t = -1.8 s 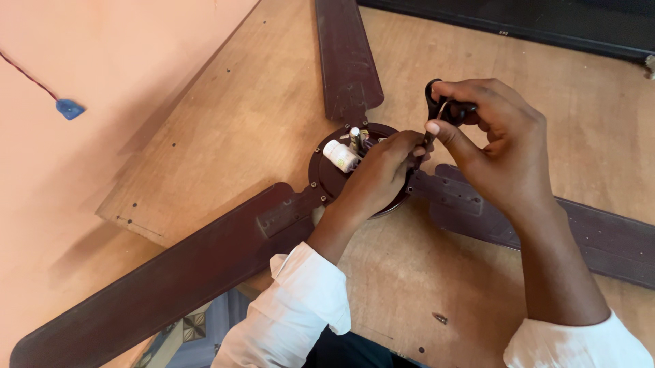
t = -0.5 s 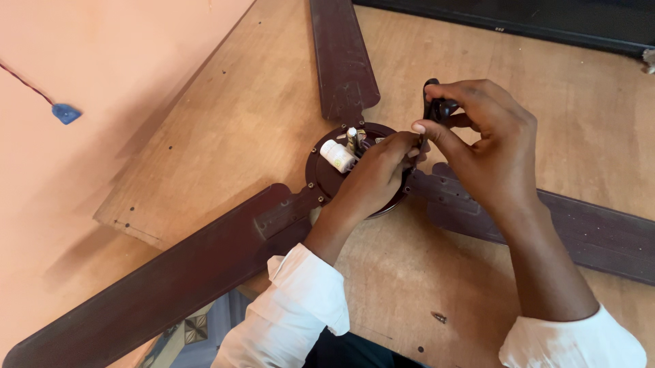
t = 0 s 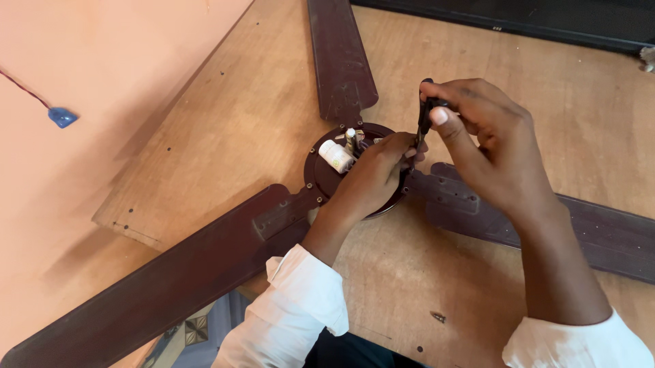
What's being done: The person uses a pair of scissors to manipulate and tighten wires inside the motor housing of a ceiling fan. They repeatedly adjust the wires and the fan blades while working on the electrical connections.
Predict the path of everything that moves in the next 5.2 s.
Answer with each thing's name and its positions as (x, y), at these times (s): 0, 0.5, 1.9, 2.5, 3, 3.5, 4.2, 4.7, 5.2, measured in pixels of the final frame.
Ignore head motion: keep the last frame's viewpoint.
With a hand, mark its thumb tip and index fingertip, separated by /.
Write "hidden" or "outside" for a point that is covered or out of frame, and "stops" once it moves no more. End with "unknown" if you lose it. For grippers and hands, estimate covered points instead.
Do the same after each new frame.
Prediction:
black-handled scissors: (424, 119) (428, 124) (428, 135) (424, 131) (423, 125) (434, 136) (436, 137) (432, 139) (421, 127)
left hand: (398, 161)/(421, 147) (399, 164)/(422, 149) (396, 167)/(423, 149) (407, 159)/(422, 148) (398, 166)/(422, 148) (411, 161)/(423, 150) (405, 167)/(428, 154) (401, 167)/(424, 159) (415, 156)/(426, 142)
right hand: (432, 113)/(426, 86) (424, 118)/(429, 93) (446, 108)/(471, 100) (452, 109)/(447, 99) (444, 114)/(435, 97) (436, 117)/(447, 100) (450, 101)/(442, 84) (440, 103)/(443, 93) (436, 104)/(453, 93)

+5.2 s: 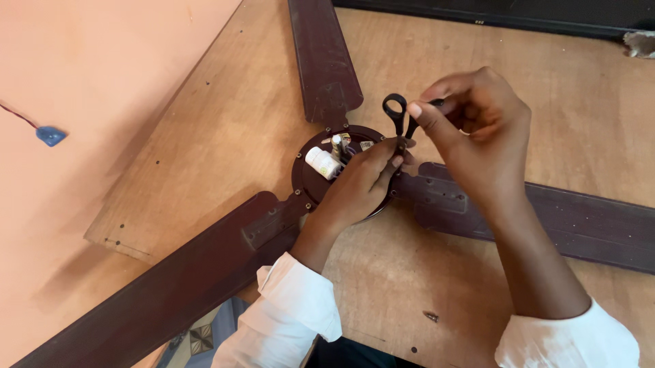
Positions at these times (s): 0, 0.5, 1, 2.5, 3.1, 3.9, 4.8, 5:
black-handled scissors: (404, 129) (399, 128) (402, 139) (395, 138) (394, 137) (402, 138) (405, 120) (400, 121)
left hand: (401, 157)/(412, 143) (398, 159)/(412, 139) (403, 163)/(404, 157) (397, 163)/(403, 148) (397, 158)/(405, 141) (397, 160)/(405, 154) stops
right hand: (415, 106)/(433, 94) (413, 124)/(407, 107) (400, 142)/(404, 130) (409, 138)/(391, 120) (412, 136)/(392, 116) (420, 121)/(414, 105) (406, 135)/(408, 114) (410, 131)/(402, 112)

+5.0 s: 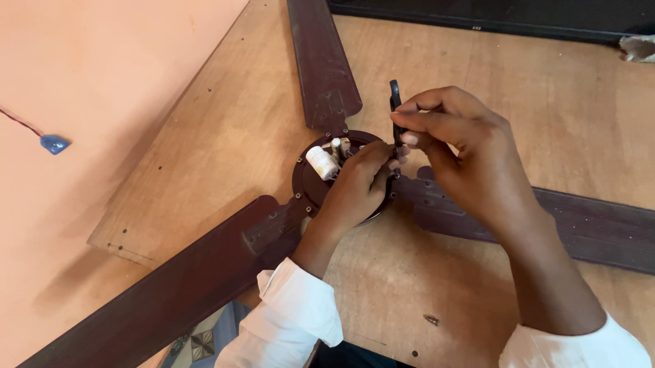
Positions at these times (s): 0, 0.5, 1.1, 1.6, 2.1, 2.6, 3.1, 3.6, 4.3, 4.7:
black-handled scissors: (397, 125) (405, 134) (413, 146) (408, 132) (411, 149) (409, 146) (403, 145) (414, 144) (416, 140) (419, 148)
right hand: (407, 135)/(398, 116) (418, 125)/(403, 111) (408, 128)/(417, 117) (407, 136)/(401, 110) (408, 129)/(414, 108) (406, 126)/(406, 119) (398, 131)/(422, 125) (418, 117)/(424, 103) (406, 136)/(422, 117) (412, 125)/(423, 114)

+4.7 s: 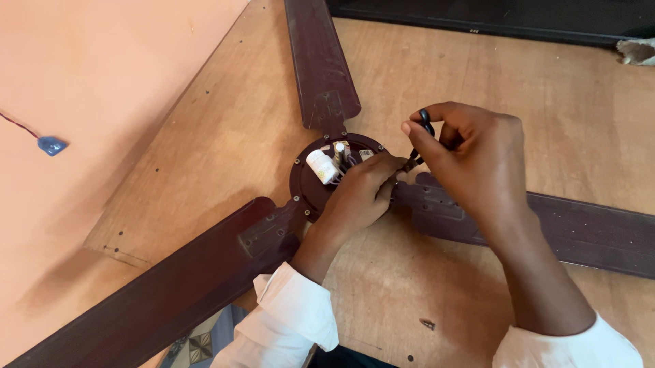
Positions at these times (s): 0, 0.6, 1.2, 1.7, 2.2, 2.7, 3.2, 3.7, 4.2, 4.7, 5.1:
black-handled scissors: (418, 151) (410, 148) (412, 148) (415, 154) (416, 156) (411, 142) (407, 145) (400, 142) (405, 137) (410, 144) (412, 139)
left hand: (390, 179)/(410, 163) (391, 177)/(402, 168) (385, 181)/(404, 160) (396, 176)/(409, 160) (404, 176)/(405, 170) (398, 173)/(405, 161) (393, 174)/(405, 161) (396, 176)/(405, 162) (400, 171)/(403, 156) (401, 180)/(401, 171) (401, 182)/(400, 171)
right hand: (410, 128)/(421, 117) (407, 134)/(403, 124) (393, 150)/(429, 139) (408, 122)/(423, 115) (419, 181)/(393, 129) (401, 132)/(436, 139) (402, 125)/(412, 109) (404, 123)/(389, 116) (415, 110)/(412, 104) (416, 141)/(399, 112) (404, 147)/(405, 120)

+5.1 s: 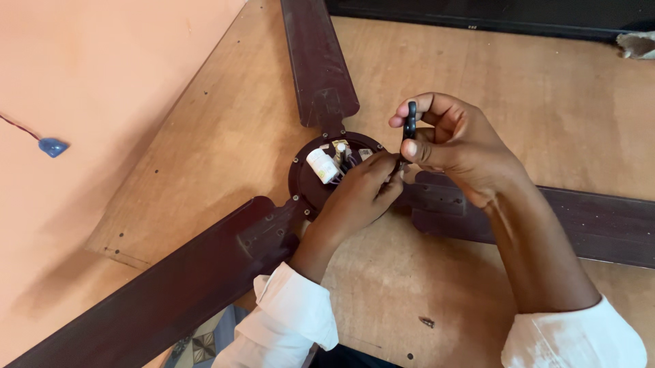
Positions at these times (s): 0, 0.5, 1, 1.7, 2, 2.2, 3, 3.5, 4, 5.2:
black-handled scissors: (409, 136) (403, 142) (398, 142) (408, 144) (404, 143) (406, 142) (401, 144) stops
small metal screw: (427, 322) (427, 322) (427, 322) (427, 322) (427, 322) (427, 322) (427, 322) (427, 322) (423, 322) (406, 173)
left hand: (400, 180)/(399, 169) (401, 174)/(397, 170) (400, 168)/(396, 167) (386, 179)/(395, 164) (386, 175)/(399, 160) (388, 176)/(402, 157) (389, 171)/(402, 158) (388, 168)/(399, 156) (389, 169)/(399, 156) (391, 163)/(402, 147)
right hand: (402, 145)/(403, 117) (388, 132)/(414, 118) (416, 229)/(410, 172) (415, 239)/(407, 179) (413, 240)/(409, 180) (412, 240)/(409, 180) (412, 243)/(424, 170) (436, 320)/(427, 302) (430, 333)/(423, 323) (412, 176)/(416, 170)

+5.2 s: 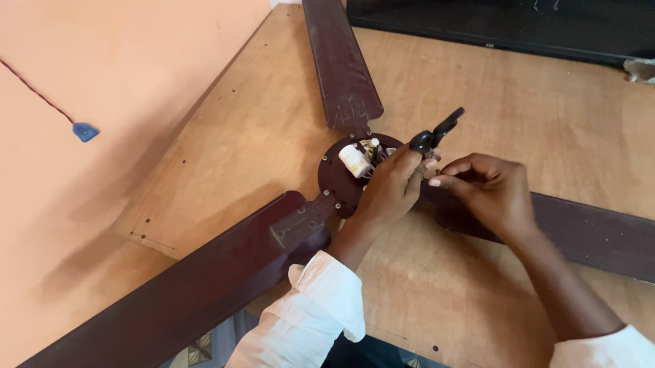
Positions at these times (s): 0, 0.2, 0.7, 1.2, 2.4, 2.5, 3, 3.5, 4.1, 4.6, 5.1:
black-handled scissors: (430, 144) (429, 147) (424, 137) (421, 134) (423, 133) (422, 136) (427, 140) stops
small metal screw: (438, 173) (429, 175) (421, 182) hidden hidden hidden hidden hidden hidden hidden hidden
left hand: (423, 163)/(434, 149) (425, 163)/(435, 147) (420, 158)/(432, 144) (424, 156)/(426, 147) (417, 161)/(420, 145) (415, 164)/(417, 146) (424, 163)/(419, 154) stops
right hand: (441, 177)/(444, 172) (432, 181)/(436, 175) (431, 189)/(425, 181) (432, 179)/(428, 172) (430, 189)/(424, 179) stops

